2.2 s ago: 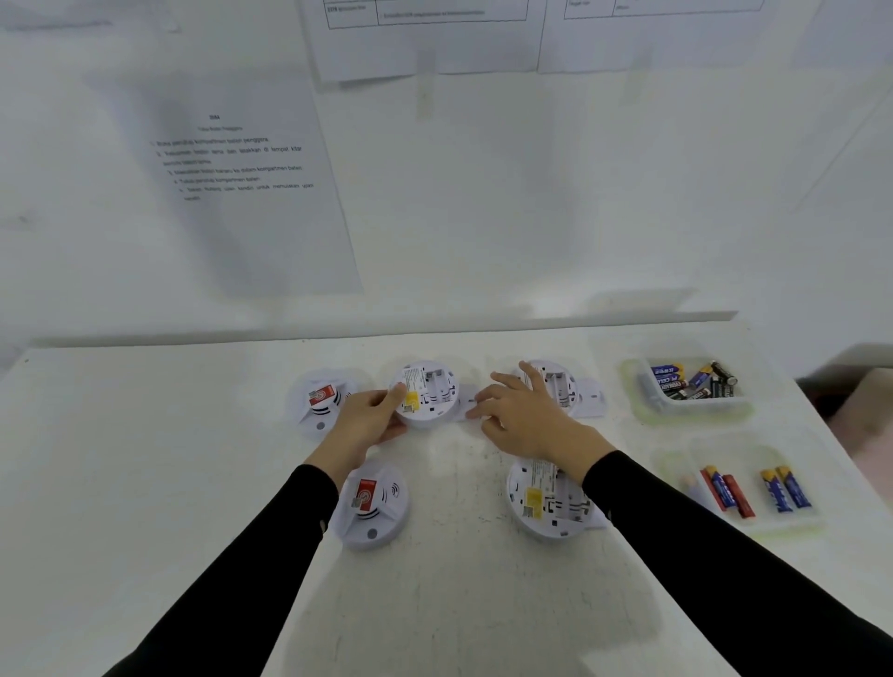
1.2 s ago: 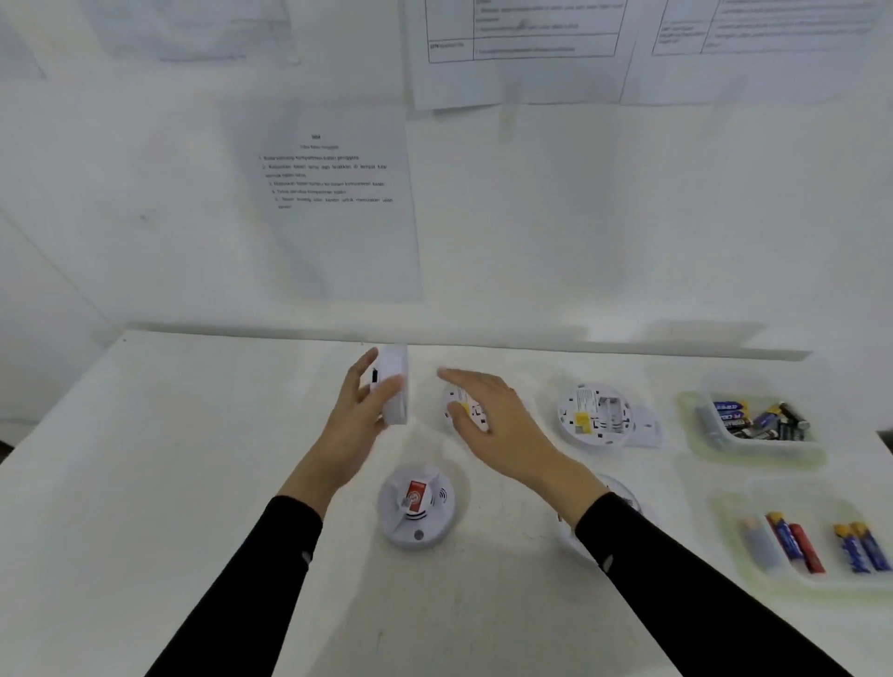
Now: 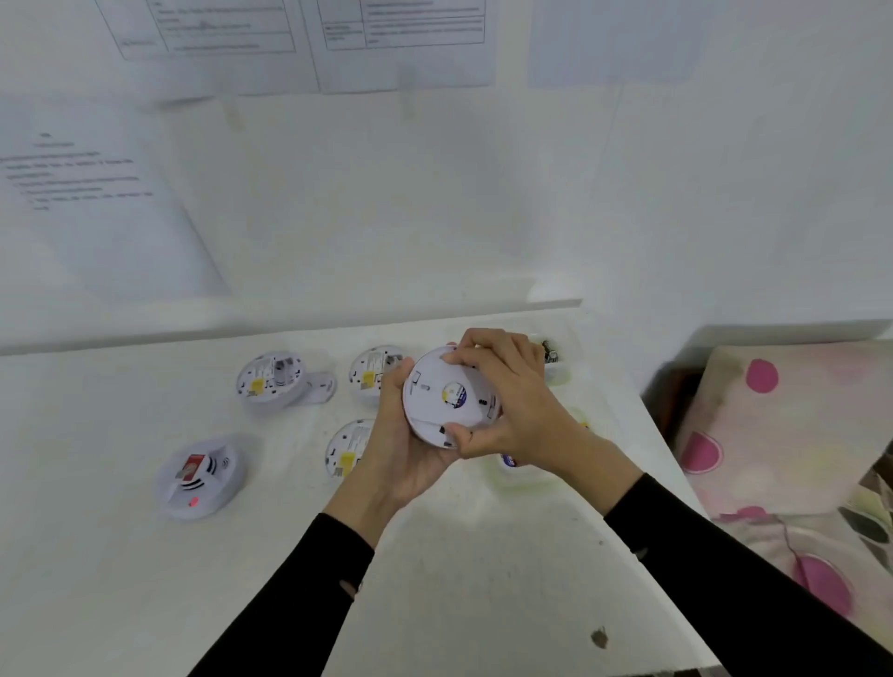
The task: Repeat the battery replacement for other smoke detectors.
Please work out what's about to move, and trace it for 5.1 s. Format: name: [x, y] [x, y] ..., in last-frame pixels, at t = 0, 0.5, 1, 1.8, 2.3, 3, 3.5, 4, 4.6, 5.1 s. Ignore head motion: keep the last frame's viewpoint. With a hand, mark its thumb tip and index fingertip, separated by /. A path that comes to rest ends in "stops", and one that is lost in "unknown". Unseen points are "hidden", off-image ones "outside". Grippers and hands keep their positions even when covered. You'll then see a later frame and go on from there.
white round smoke detector: [449, 398] [400, 388] [427, 395] [468, 376] [454, 379] [464, 373] [469, 376] [459, 375] [423, 393] [313, 426]
white mounting plate: [452, 394] [459, 525] [459, 534] [459, 534] [459, 534] [459, 534] [459, 534] [459, 534] [455, 536] [389, 574]
black battery: hidden [424, 390] [452, 399] [493, 384] [543, 418] hidden hidden hidden [564, 445] [564, 445]
blue and yellow battery: hidden [410, 386] [437, 396] [479, 379] [463, 381] [477, 375] [484, 381] [494, 380] [534, 435] [534, 435]
left hand: [423, 359]/[470, 358] [361, 368]/[410, 361] [389, 369]/[429, 354] [437, 346]/[474, 340] [419, 353]/[451, 344] [430, 345]/[466, 342] [435, 347]/[481, 347] [424, 353]/[466, 349] [391, 374]/[434, 362] [264, 408]/[329, 395]
right hand: [446, 430]/[449, 356] [470, 559]/[452, 491] [505, 394]/[478, 384] [507, 357]/[503, 361] [538, 395]/[532, 390] [486, 396]/[488, 366] [494, 405]/[487, 370] [541, 390]/[518, 359] [465, 522]/[450, 505] [383, 604]/[378, 578]

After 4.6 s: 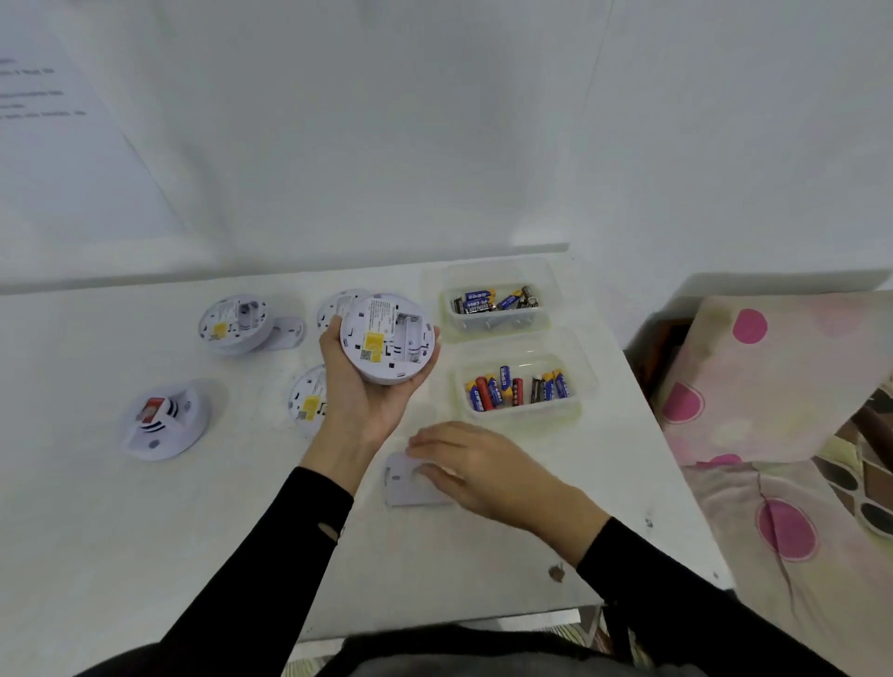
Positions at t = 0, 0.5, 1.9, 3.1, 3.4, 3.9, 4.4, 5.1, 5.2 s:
white round smoke detector: [386, 336] [264, 370] [103, 329] [116, 338] stops
white round smoke detector: [166, 422] [166, 422] [166, 422] [165, 404] [198, 360] [377, 326] [429, 347] [379, 347] [379, 348]
white mounting plate: [417, 479] [351, 514] [163, 345] stops
white mounting plate: hidden hidden hidden hidden [190, 354] [373, 319] [438, 333] [435, 480] [438, 477]
left hand: [350, 315]/[399, 304] [210, 348]/[286, 338] [77, 323]/[88, 327] [167, 422]/[160, 361] [148, 336]/[226, 306] [336, 306]/[389, 273] [391, 307]/[436, 297] [349, 319]/[397, 308] [348, 319]/[398, 308]
right hand: [426, 465]/[412, 449] [343, 542]/[339, 518] [145, 369]/[159, 355] [173, 381]/[170, 363] [186, 366]/[205, 318] [345, 347]/[385, 286] [425, 364]/[438, 297] [437, 500]/[427, 451] [438, 451]/[421, 415]

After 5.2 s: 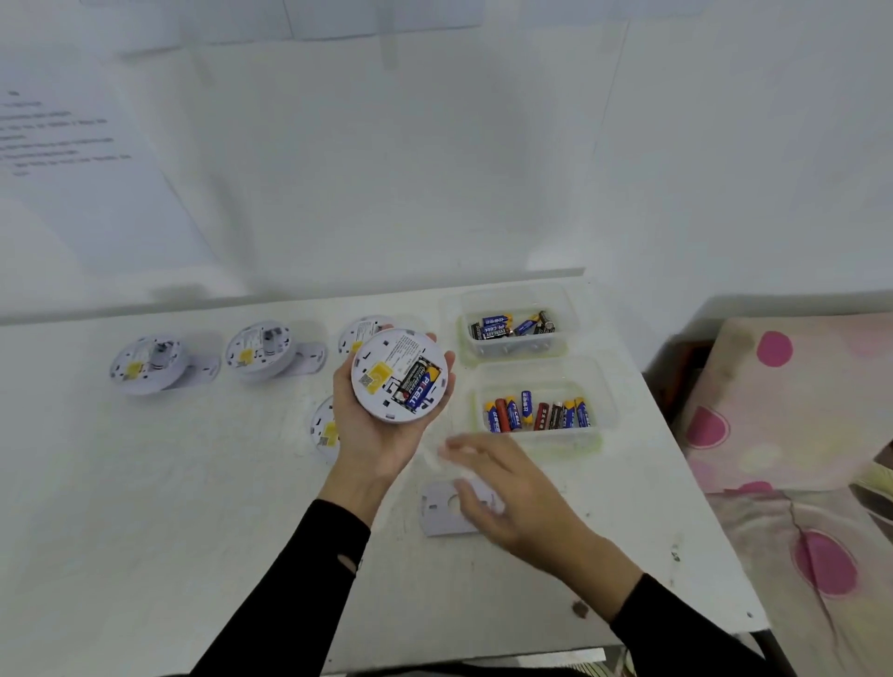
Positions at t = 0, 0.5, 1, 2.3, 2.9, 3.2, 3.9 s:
white round smoke detector: [399, 374] [422, 366] [433, 359] [448, 354] [438, 353] [423, 355] [358, 369]
white mounting plate: [458, 507] [458, 507] [458, 507] [458, 507] [458, 507] [458, 507] [427, 516]
blue and yellow battery: [421, 388] [444, 382] [454, 374] hidden hidden hidden hidden
black battery: [412, 380] [434, 373] [445, 365] [460, 363] [490, 334] [532, 413] [532, 413]
left hand: [370, 347]/[418, 335] [378, 334]/[422, 319] [396, 328]/[434, 316] [415, 324]/[452, 312] [401, 325]/[449, 318] [395, 325]/[435, 318] [316, 344]/[369, 338]
right hand: [458, 478]/[441, 442] [473, 381]/[456, 365] [465, 358]/[473, 360] [454, 387]/[474, 345] [499, 336]/[485, 317] [521, 385]/[527, 376] [433, 546]/[425, 543]

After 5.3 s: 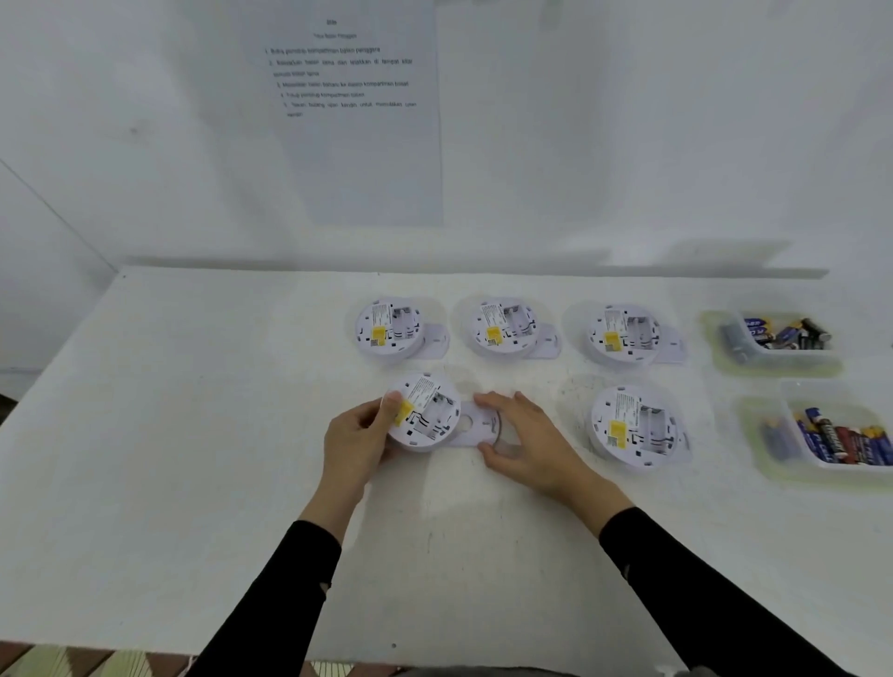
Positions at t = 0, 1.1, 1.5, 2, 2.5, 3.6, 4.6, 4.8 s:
white round smoke detector: [635, 426] [638, 425] [640, 436] [647, 440] [663, 442] [663, 439] [744, 354] [750, 344]
white mounting plate: [678, 444] [688, 443] [693, 448] [730, 443] stops
black battery: [829, 437] [829, 437] [829, 437] [833, 429] [838, 422] [858, 453] stops
left hand: [395, 389]/[405, 404] [671, 478]/[612, 375] [674, 483]/[614, 391] [679, 482]/[631, 404] [697, 484]/[650, 405] [710, 478]/[640, 399] [792, 398]/[721, 313] [800, 389]/[731, 303]
right hand: [481, 445]/[477, 394] [699, 450]/[684, 415] [692, 468]/[671, 443] [794, 404]/[774, 389] [817, 427]/[825, 418] [836, 362]/[813, 358] [766, 310]/[770, 320] [841, 281]/[828, 281]

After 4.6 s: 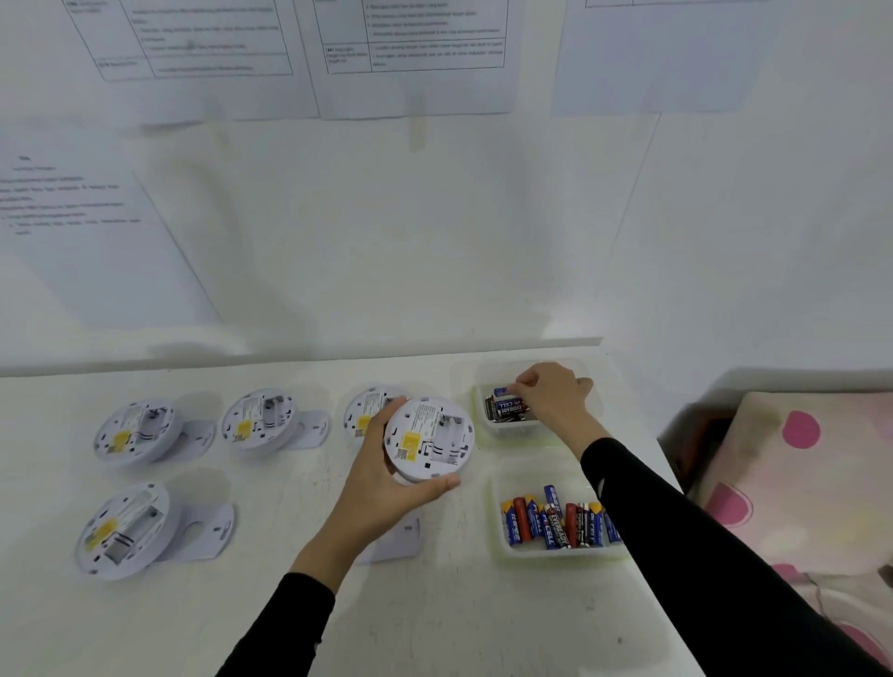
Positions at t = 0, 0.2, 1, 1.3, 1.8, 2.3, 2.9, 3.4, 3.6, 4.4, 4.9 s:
white round smoke detector: [428, 438] [431, 429] [435, 365] [438, 370] [424, 375] [428, 386] [425, 393] [428, 392] [428, 393] [428, 395] [414, 412]
blue and yellow battery: hidden [503, 363] [450, 360] [448, 364] [437, 371] [439, 382] [438, 388] [441, 386] [443, 387] [442, 389] [427, 407]
black battery: hidden hidden hidden hidden hidden hidden [546, 368] [508, 351] [496, 357] [457, 387] [440, 405]
left hand: [461, 482]/[410, 399] [465, 472]/[415, 389] [469, 413]/[416, 332] [420, 348]/[410, 331] [413, 344]/[408, 324] [418, 354]/[413, 333] [418, 360]/[413, 342] [420, 359]/[413, 339] [421, 361]/[413, 340] [420, 358]/[411, 340] [407, 379]/[402, 364]
right hand: [513, 384]/[521, 393] [517, 360]/[516, 360] [450, 383]/[455, 360] [452, 391]/[459, 357] [443, 389]/[456, 349] [448, 384]/[447, 357] [551, 365]/[545, 357] [524, 355]/[489, 327] [495, 355]/[495, 331] [465, 390]/[458, 353] [455, 409]/[442, 370]

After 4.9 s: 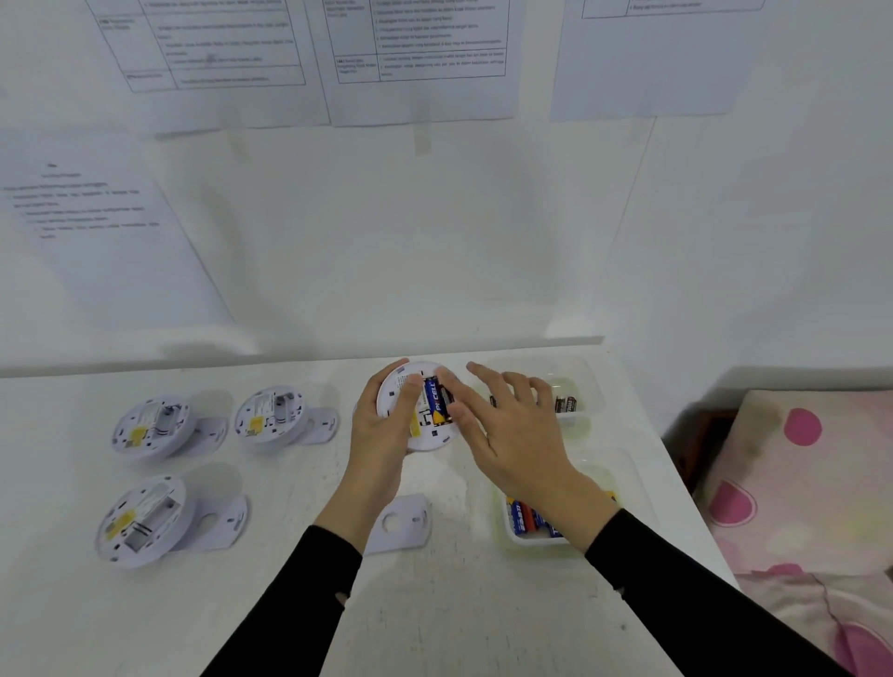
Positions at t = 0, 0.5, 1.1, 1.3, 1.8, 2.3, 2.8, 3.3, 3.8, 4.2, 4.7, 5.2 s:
white round smoke detector: [421, 405] [345, 419] [360, 421] [385, 417] [391, 411] [397, 408] [401, 397] [401, 403] [381, 402] [374, 423] [359, 500] [363, 508]
white mounting plate: [393, 522] [388, 528] [424, 395] [375, 415] [386, 407] [392, 406] [397, 397] [397, 401] [375, 400] hidden hidden hidden
blue and yellow battery: [434, 399] [357, 413] [374, 418] hidden hidden hidden hidden hidden hidden hidden hidden hidden
black battery: [446, 396] [372, 410] [389, 418] hidden hidden hidden hidden hidden hidden hidden hidden hidden
left hand: [415, 373]/[409, 359] [291, 401]/[324, 376] [320, 400]/[363, 391] [323, 388]/[381, 383] [373, 417]/[386, 378] [375, 417]/[391, 383] [374, 407]/[372, 369] [371, 410]/[366, 375] [341, 401]/[349, 375] [313, 404]/[367, 410] [327, 487]/[341, 464] [326, 493]/[341, 473]
right hand: [461, 400]/[448, 364] [394, 554]/[384, 504] [426, 408]/[438, 365] [387, 440]/[381, 396] [398, 433]/[383, 407] [417, 380]/[410, 373] [419, 374]/[414, 373] [415, 387]/[400, 374] [400, 392]/[392, 371] [394, 427]/[391, 381] [363, 546]/[383, 471] [375, 548]/[388, 494]

